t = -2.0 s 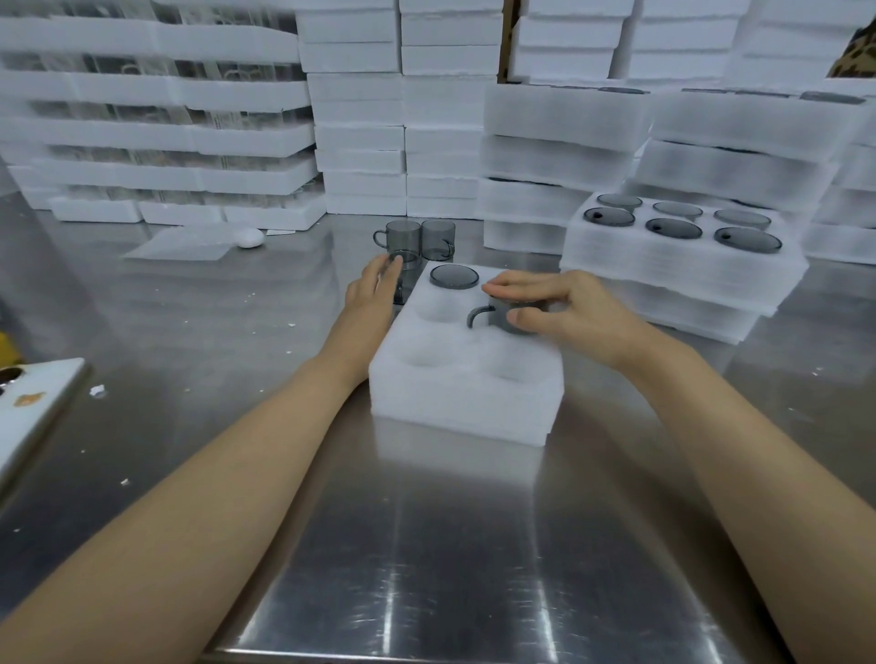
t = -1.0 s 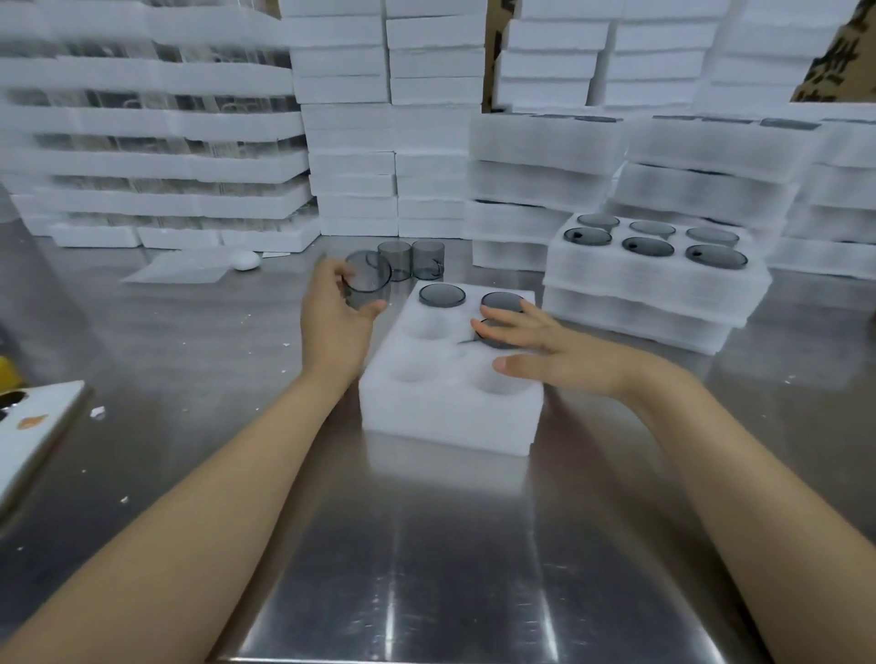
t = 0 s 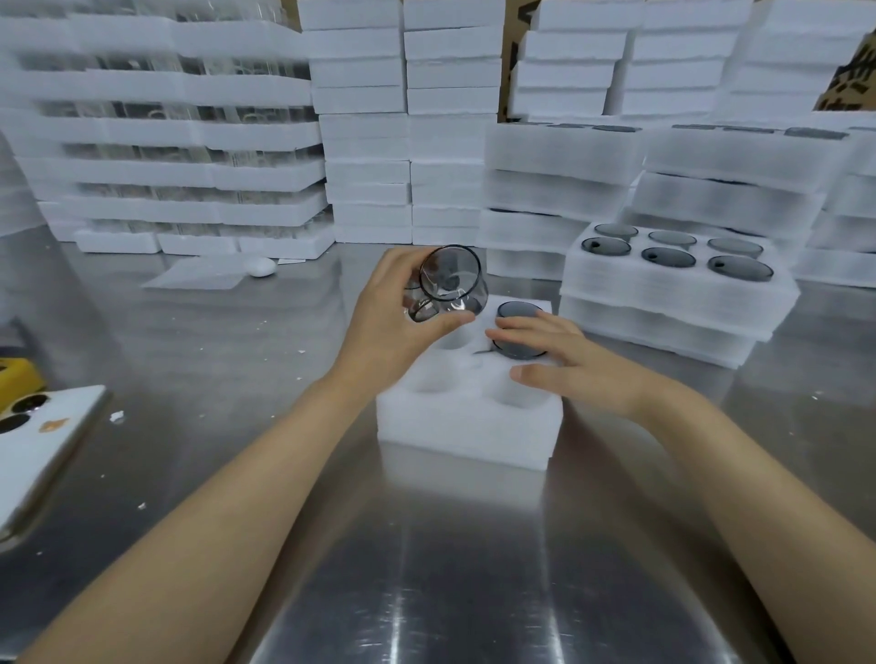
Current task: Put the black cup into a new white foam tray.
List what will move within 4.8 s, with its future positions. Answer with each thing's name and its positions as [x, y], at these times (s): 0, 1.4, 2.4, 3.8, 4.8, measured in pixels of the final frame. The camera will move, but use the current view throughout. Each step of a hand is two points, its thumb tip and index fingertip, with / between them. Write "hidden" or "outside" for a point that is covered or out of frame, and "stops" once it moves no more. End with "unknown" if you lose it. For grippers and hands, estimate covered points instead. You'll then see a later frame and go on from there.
smoky black glass cup: [449, 281] [455, 314] [453, 335] stops
smoky black glass cup: [409, 269] [409, 269] [409, 269] [380, 261] [519, 306]
left hand: [468, 310]/[447, 250] [471, 313]/[448, 277] [450, 322]/[453, 289] [378, 295]/[385, 288] [483, 323]/[491, 315]
right hand: [510, 375]/[484, 332] [508, 338]/[478, 303] [485, 344]/[469, 340] [492, 356]/[455, 340] [490, 338]/[524, 260]

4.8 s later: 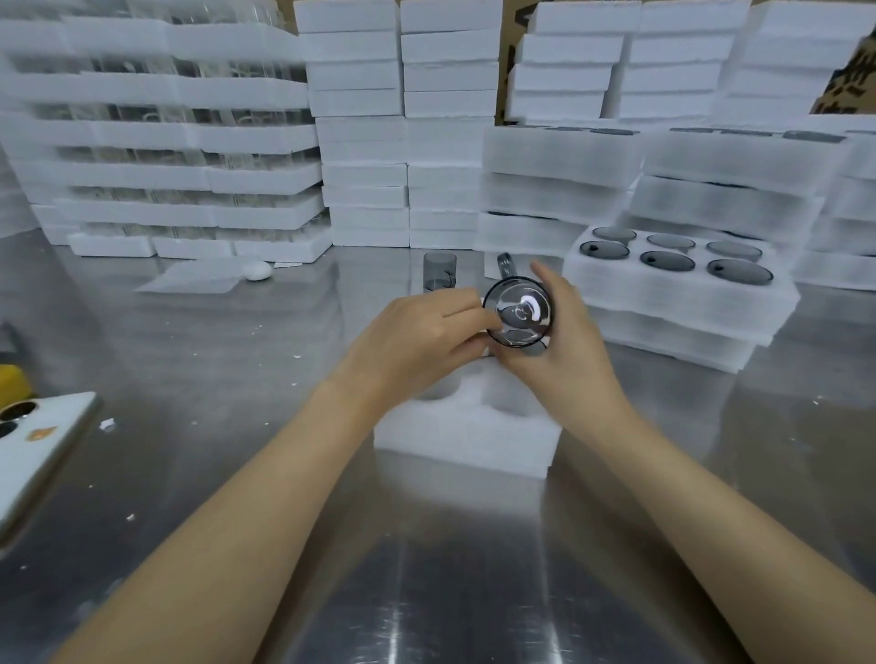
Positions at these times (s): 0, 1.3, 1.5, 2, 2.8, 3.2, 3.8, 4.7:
smoky black glass cup: [517, 311] [523, 383] [518, 394] [522, 360] [527, 312] stops
smoky black glass cup: [439, 271] [439, 271] [439, 271] [439, 271] [440, 270] [396, 289] [446, 284] [458, 302]
white six-hole foam tray: [469, 387] [469, 387] [469, 387] [469, 387] [465, 372] [471, 348] [486, 319] [491, 316]
left hand: [480, 328]/[489, 320] [430, 268]/[451, 257] [430, 269]/[452, 266] [355, 286]/[378, 278] [438, 280]/[434, 260] [383, 282]/[386, 279] [454, 298]/[457, 288] [461, 307]/[472, 273]
right hand: [488, 343]/[522, 264] [520, 420]/[468, 377] [534, 425]/[484, 413] [476, 389]/[431, 369] [454, 457]/[426, 355] [475, 408]/[472, 348] [516, 345]/[508, 315] [512, 347]/[506, 315]

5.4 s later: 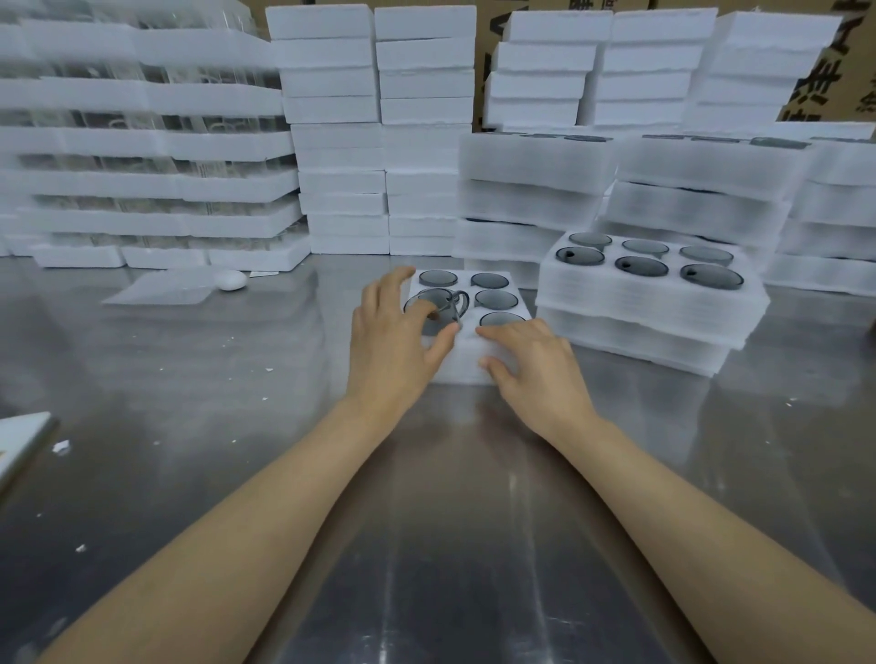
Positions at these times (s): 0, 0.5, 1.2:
left hand: [449, 324]/[431, 316] [448, 329]/[470, 302] [448, 338]/[428, 295]
right hand: [486, 354]/[479, 323] [485, 356]/[476, 326] [519, 365]/[485, 316]

